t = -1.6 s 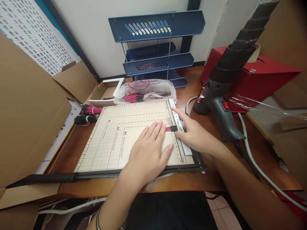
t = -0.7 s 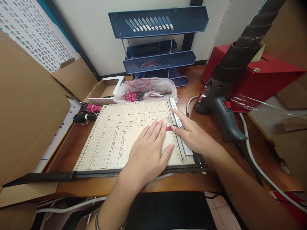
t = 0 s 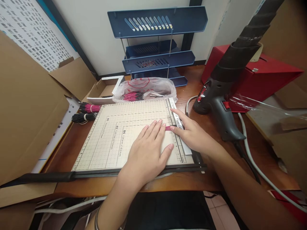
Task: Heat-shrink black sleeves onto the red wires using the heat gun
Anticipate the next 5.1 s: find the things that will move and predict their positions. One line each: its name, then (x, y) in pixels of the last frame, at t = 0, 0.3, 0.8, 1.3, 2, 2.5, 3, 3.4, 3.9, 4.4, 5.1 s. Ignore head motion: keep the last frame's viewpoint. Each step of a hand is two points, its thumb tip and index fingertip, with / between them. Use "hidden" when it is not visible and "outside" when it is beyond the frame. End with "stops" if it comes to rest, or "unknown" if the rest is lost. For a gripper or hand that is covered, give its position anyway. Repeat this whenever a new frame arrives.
black heat gun: (223, 80) (223, 80) (223, 80) (223, 80) (223, 80) (223, 80) (223, 80) (223, 80) (221, 83) (221, 82) (211, 78)
left hand: (173, 145)/(166, 125) (173, 145)/(166, 125) (176, 148)/(166, 125) (176, 148)/(166, 126) (177, 149)/(167, 125) (177, 149)/(166, 124) (177, 150)/(171, 127) (178, 151)/(171, 127) (178, 150)/(170, 125) (178, 150)/(170, 125) (145, 134)/(140, 122)
right hand: (172, 126)/(171, 109) (174, 121)/(172, 109) (173, 122)/(170, 110) (172, 121)/(171, 109) (206, 111)/(206, 98) (210, 121)/(212, 107) (177, 139)/(172, 129) (176, 139)/(171, 129) (216, 120)/(229, 100) (218, 120)/(227, 100) (227, 76)/(198, 74)

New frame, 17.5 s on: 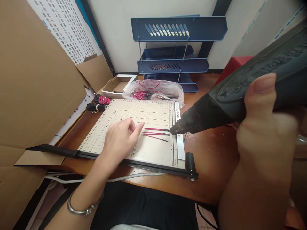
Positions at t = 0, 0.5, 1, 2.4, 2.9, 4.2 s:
black heat gun: hidden (238, 75) (218, 59) (224, 93) stops
bunch of red wires with black sleeves: (156, 134) (156, 134) (156, 134) (160, 138) (159, 140) (164, 124)
left hand: (142, 124)/(132, 134) (184, 140)/(175, 150) (203, 116)/(208, 115) (158, 148)/(152, 146) (156, 154)/(151, 152) (156, 133)/(158, 137)

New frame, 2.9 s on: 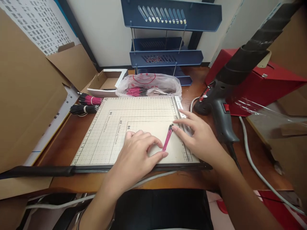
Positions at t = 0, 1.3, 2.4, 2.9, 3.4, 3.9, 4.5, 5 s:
bunch of red wires with black sleeves: (168, 138) (172, 120) (164, 126) (171, 127) (167, 128) (170, 128) (167, 128) (164, 128)
left hand: (168, 153)/(162, 151) (166, 131)/(167, 134) (164, 132)/(167, 136) (170, 133)/(172, 126) (168, 133)/(173, 134) (167, 133)/(172, 131) (166, 133)/(167, 132) (164, 132)/(165, 130)
right hand: (174, 128)/(173, 125) (174, 127)/(173, 129) (167, 132)/(166, 134) (171, 133)/(170, 130) (171, 136)/(181, 134) (173, 135)/(179, 141) (172, 137)/(178, 144) (170, 138)/(175, 143)

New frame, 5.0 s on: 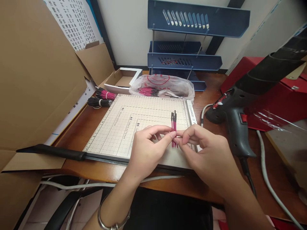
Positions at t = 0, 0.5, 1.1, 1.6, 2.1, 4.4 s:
bunch of red wires with black sleeves: (174, 129) (173, 128) (173, 128) (170, 107) (149, 89) hidden
left hand: (174, 133)/(175, 131) (173, 133)/(174, 132) (173, 134)/(174, 131) (172, 110)/(174, 112) (153, 87)/(151, 86) (170, 96)/(167, 95)
right hand: (179, 140)/(184, 146) (179, 140)/(183, 145) (180, 141)/(180, 147) (173, 124)/(180, 125) (227, 103)/(227, 107) unknown

